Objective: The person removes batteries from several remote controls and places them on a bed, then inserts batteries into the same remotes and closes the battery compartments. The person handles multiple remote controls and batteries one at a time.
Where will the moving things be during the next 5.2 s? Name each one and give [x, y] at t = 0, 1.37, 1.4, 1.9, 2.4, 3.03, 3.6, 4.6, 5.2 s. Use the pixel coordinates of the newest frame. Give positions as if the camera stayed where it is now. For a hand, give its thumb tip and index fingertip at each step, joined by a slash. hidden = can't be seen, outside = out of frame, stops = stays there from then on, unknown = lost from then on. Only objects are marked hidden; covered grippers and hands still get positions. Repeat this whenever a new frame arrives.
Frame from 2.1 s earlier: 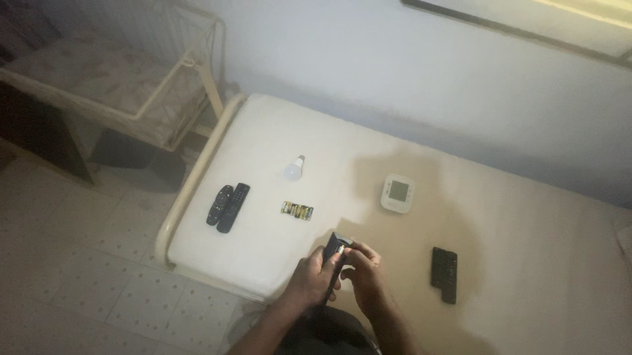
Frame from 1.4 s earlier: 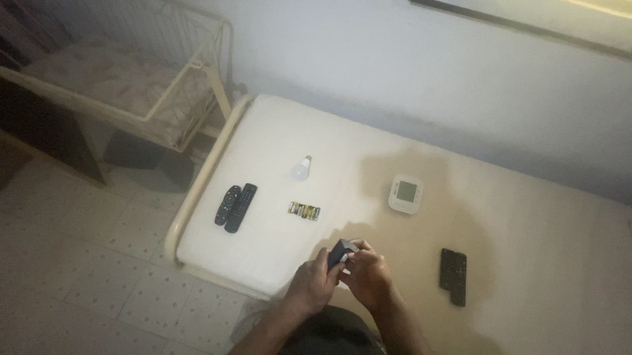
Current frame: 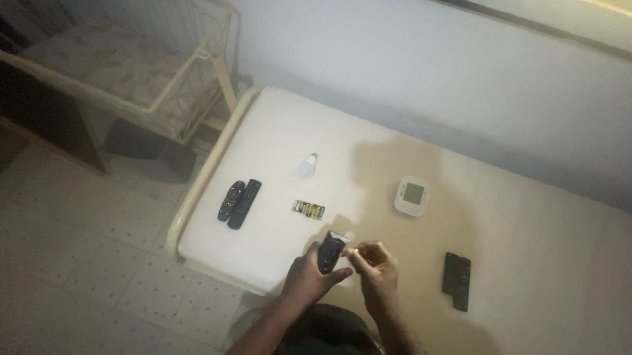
black remote with grey buttons: [328, 262] [237, 265] [238, 264] [250, 264] [261, 265] [254, 279] [288, 257] [351, 270] [351, 262]
small silver battery: [349, 252] [292, 202] stops
yellow and black battery: [307, 209] [307, 209] [307, 209] [307, 209] [307, 209] [309, 206] [318, 238] [364, 246] [362, 245]
left hand: [348, 269]/[322, 251] [253, 259]/[238, 257] [253, 258]/[239, 257] [263, 260]/[253, 260] [275, 263]/[263, 263] [268, 275]/[255, 277] [299, 259]/[285, 250] [363, 285]/[354, 265] [364, 267]/[357, 251]
right hand: [351, 252]/[355, 254] [293, 199]/[294, 200] [293, 199]/[294, 200] [301, 201]/[305, 203] [308, 213]/[314, 211] [306, 202]/[311, 203] [312, 245]/[320, 231] [363, 255]/[362, 248] [361, 254]/[362, 249]

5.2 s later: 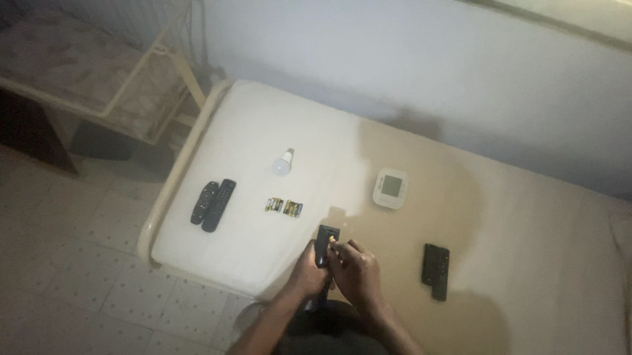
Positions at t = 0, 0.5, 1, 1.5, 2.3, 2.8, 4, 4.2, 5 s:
black remote with grey buttons: [324, 259] [326, 258] [324, 260] [294, 260] [235, 264] [234, 262] [305, 264] [308, 264] [314, 268]
yellow and black battery: [333, 242] [333, 240] [330, 244] [300, 244] [240, 249] [239, 248] [315, 244] [318, 244] [324, 248]
yellow and black battery: [279, 206] [279, 206] [279, 206] [279, 206] [279, 206] [285, 197] [313, 251] [318, 251] [324, 254]
left hand: [336, 263]/[330, 247] [342, 266]/[330, 249] [338, 266]/[328, 250] [308, 265]/[301, 249] [247, 269]/[233, 253] [246, 265]/[238, 253] [313, 270]/[313, 251] [318, 267]/[314, 253] [327, 273]/[317, 255]
right hand: [331, 252]/[333, 246] [331, 248]/[343, 226] [327, 258]/[344, 227] [314, 243]/[312, 239] [280, 203]/[290, 195] [282, 197]/[290, 192] [306, 267]/[307, 248] [311, 268]/[313, 250] [331, 255]/[331, 255]

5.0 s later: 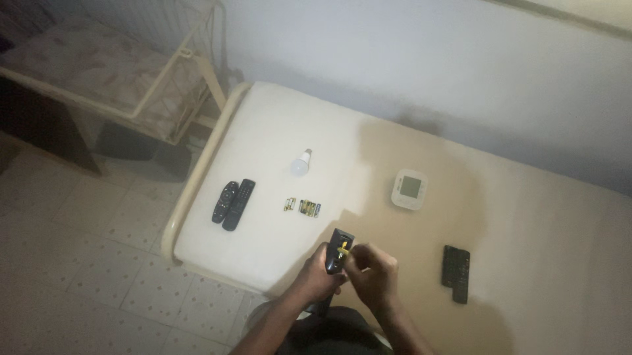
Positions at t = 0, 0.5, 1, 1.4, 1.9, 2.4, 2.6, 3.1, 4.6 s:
black remote with grey buttons: [334, 266] [331, 267] [356, 271] [393, 290] [424, 310] [414, 305] [398, 301] [383, 292] [378, 284]
yellow and black battery: [344, 247] [338, 246] [362, 249] [398, 265] [429, 283] [424, 278] [409, 274] [395, 267] [395, 264]
yellow and black battery: [344, 252] [339, 256] [360, 257] [400, 271] [432, 289] [423, 283] [406, 276] [392, 267] [392, 262]
left hand: [347, 272]/[336, 253] [344, 264]/[331, 251] [367, 277]/[353, 253] [403, 297]/[396, 268] [433, 319]/[422, 284] [422, 316]/[419, 281] [407, 307]/[407, 276] [387, 303]/[391, 272] [382, 269]/[386, 264]
right hand: [351, 253]/[352, 253] [346, 260]/[344, 259] [365, 269]/[362, 268] [404, 282]/[403, 275] [435, 311]/[435, 297] [423, 297]/[424, 289] [405, 286]/[406, 280] [391, 277]/[401, 265] [404, 260]/[395, 259]

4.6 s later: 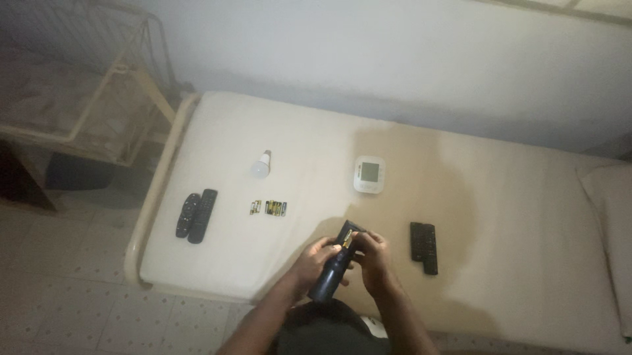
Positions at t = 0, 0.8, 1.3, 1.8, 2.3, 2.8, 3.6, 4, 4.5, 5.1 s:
black remote with grey buttons: [336, 261] [324, 232] [302, 226] [237, 225] [218, 210] [214, 208] [214, 209] [219, 213] stops
left hand: [336, 246]/[342, 241] [295, 230]/[291, 216] [308, 243]/[310, 237] [243, 245]/[233, 233] [218, 229]/[213, 219] [210, 223]/[200, 222] [213, 224]/[201, 222] [247, 228]/[232, 219] [293, 269]/[285, 256] [297, 305]/[287, 301]
right hand: [357, 234]/[350, 235] [350, 243]/[359, 234] [314, 256]/[312, 251] [319, 275]/[318, 253] [355, 279]/[362, 271] [358, 284]/[365, 279] [367, 292]/[372, 289] [376, 293]/[381, 290] [372, 288]/[375, 284] [412, 267]/[418, 262]

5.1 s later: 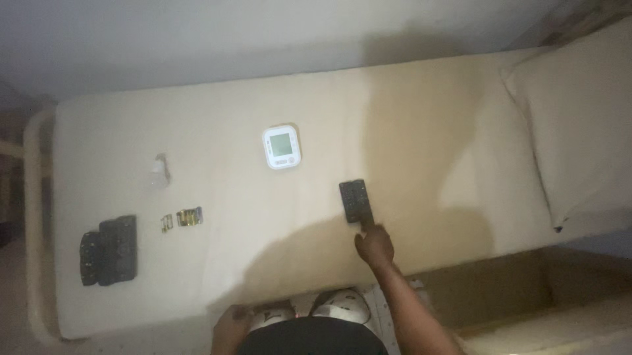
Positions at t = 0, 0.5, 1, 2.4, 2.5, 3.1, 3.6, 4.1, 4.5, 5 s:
long black remote: [363, 205] [365, 203] [374, 200] [269, 257] [266, 252] [241, 250] [271, 265] [264, 274] [267, 280] [271, 279]
small dark battery: hidden hidden hidden [265, 272] [261, 267] [266, 260] [271, 254] [263, 263] [267, 268] hidden
left hand: [253, 310]/[242, 306] [253, 300]/[249, 296] [254, 299]/[249, 294] [259, 279]/[262, 257] [254, 277]/[260, 252] [243, 262]/[242, 252] [254, 267]/[265, 268] [257, 263]/[264, 257] [258, 273]/[266, 263] [262, 281]/[261, 255]
right hand: [359, 235]/[365, 226] [363, 213]/[372, 206] [367, 228]/[376, 194] [265, 259]/[265, 244] [268, 259]/[264, 244] [254, 275]/[261, 255] [276, 253]/[281, 229] [267, 258]/[263, 244] [272, 261]/[268, 246] [268, 270]/[261, 254]

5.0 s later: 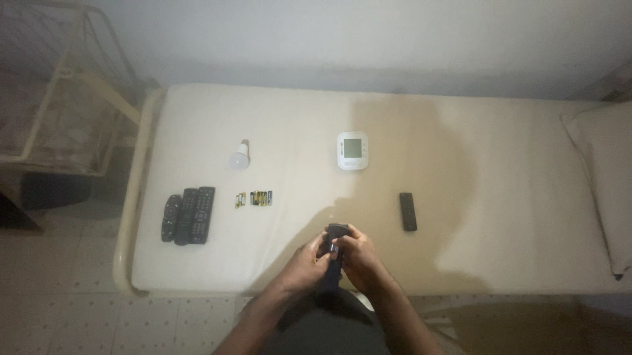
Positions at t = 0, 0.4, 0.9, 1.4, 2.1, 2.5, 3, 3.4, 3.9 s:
long black remote: [333, 256] [333, 258] [331, 258] [331, 257] [326, 252] [324, 253] [321, 249] [315, 233] [296, 246]
small dark battery: hidden hidden hidden hidden [332, 234] [333, 234] [350, 228] [346, 238] [344, 237]
left hand: [332, 251]/[329, 232] [332, 255]/[331, 234] [333, 256]/[331, 232] [337, 261]/[337, 247] [328, 244]/[330, 237] [326, 245]/[326, 233] [326, 242]/[321, 235] [313, 227]/[308, 220] [293, 238]/[289, 233]
right hand: [335, 244]/[328, 232] [353, 243]/[335, 231] [338, 240]/[335, 227] [344, 246]/[340, 231] [339, 232]/[340, 223] [329, 236]/[334, 233] [361, 219]/[366, 217] [344, 236]/[341, 241] [345, 244]/[333, 230]

